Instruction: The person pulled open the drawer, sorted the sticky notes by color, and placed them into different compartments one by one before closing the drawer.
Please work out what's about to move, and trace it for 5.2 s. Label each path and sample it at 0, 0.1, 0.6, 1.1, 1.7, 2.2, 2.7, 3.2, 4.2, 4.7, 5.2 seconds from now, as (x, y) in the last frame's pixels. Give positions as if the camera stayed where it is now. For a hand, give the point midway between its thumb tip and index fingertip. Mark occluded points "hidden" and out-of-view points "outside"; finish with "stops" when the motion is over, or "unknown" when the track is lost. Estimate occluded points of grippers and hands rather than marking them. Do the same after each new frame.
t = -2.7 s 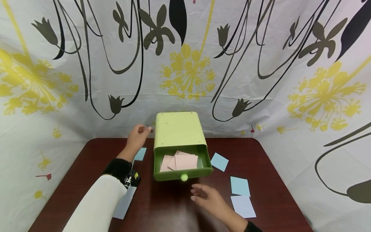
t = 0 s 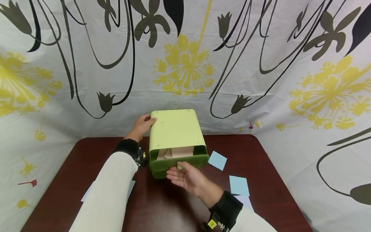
right hand: (176, 167) (176, 165) (175, 160) (174, 156) (174, 156) (173, 164) (178, 170) (177, 168) (177, 171) (178, 174) (177, 180)

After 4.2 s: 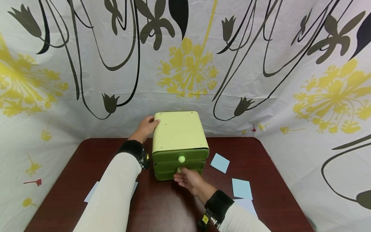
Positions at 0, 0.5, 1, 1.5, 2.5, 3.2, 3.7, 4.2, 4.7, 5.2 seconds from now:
green middle drawer: (180, 168) (180, 170) (180, 172) (180, 175) (181, 178) stops
right hand: (179, 172) (180, 176) (180, 181) (180, 186) (180, 193) (184, 200) (213, 194) (237, 184) (248, 187) (250, 186)

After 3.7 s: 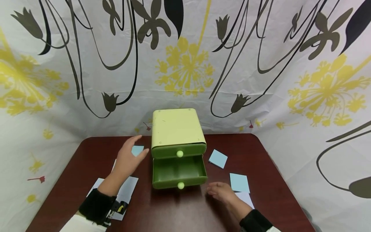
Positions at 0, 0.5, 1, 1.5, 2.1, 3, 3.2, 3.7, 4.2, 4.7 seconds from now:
light blue sticky note pad: (239, 183) (239, 183) (239, 183) (239, 183) (239, 182) (238, 179) (237, 172) (222, 163) (189, 168) (176, 171)
left hand: (146, 143) (176, 166) (204, 193) (207, 199) (204, 201) (199, 202) (197, 201) (184, 195) (167, 194) (161, 192)
right hand: (211, 188) (234, 178) (245, 181) (247, 181) (244, 182) (244, 176) (242, 169) (227, 158) (191, 164) (175, 170)

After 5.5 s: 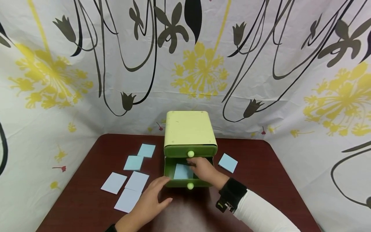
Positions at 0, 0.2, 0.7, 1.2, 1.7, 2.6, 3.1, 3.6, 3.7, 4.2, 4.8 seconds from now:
light blue sticky note pad: (228, 163) (228, 163) (228, 163) (228, 163) (228, 161) (230, 166) (231, 166) (226, 162) (220, 163) (197, 169) (189, 170)
right hand: (190, 165) (195, 166) (224, 159) (238, 157) (232, 161) (234, 170) (238, 165) (234, 162) (228, 162) (200, 167) (193, 166)

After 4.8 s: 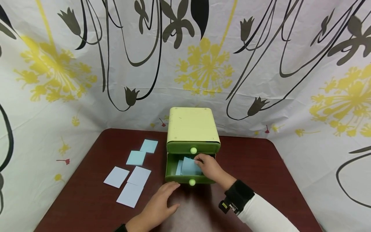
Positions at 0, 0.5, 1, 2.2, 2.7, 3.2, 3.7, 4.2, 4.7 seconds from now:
left hand: (182, 197) (181, 195) (173, 191) (135, 154) (132, 155) (133, 158) stops
right hand: (196, 163) (197, 161) (199, 163) (162, 190) (156, 204) (156, 205) (158, 205) (162, 203) (165, 201)

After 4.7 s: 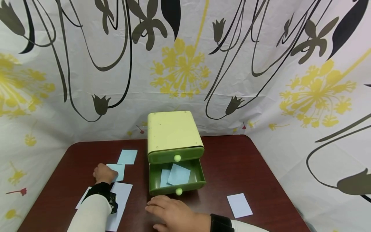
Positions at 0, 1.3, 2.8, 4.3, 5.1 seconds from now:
light blue sticky note pad: (115, 172) (132, 168) (169, 176) (165, 174) (165, 174)
left hand: (111, 173) (130, 166) (166, 172) (128, 166) (123, 160)
right hand: (150, 219) (183, 191) unknown

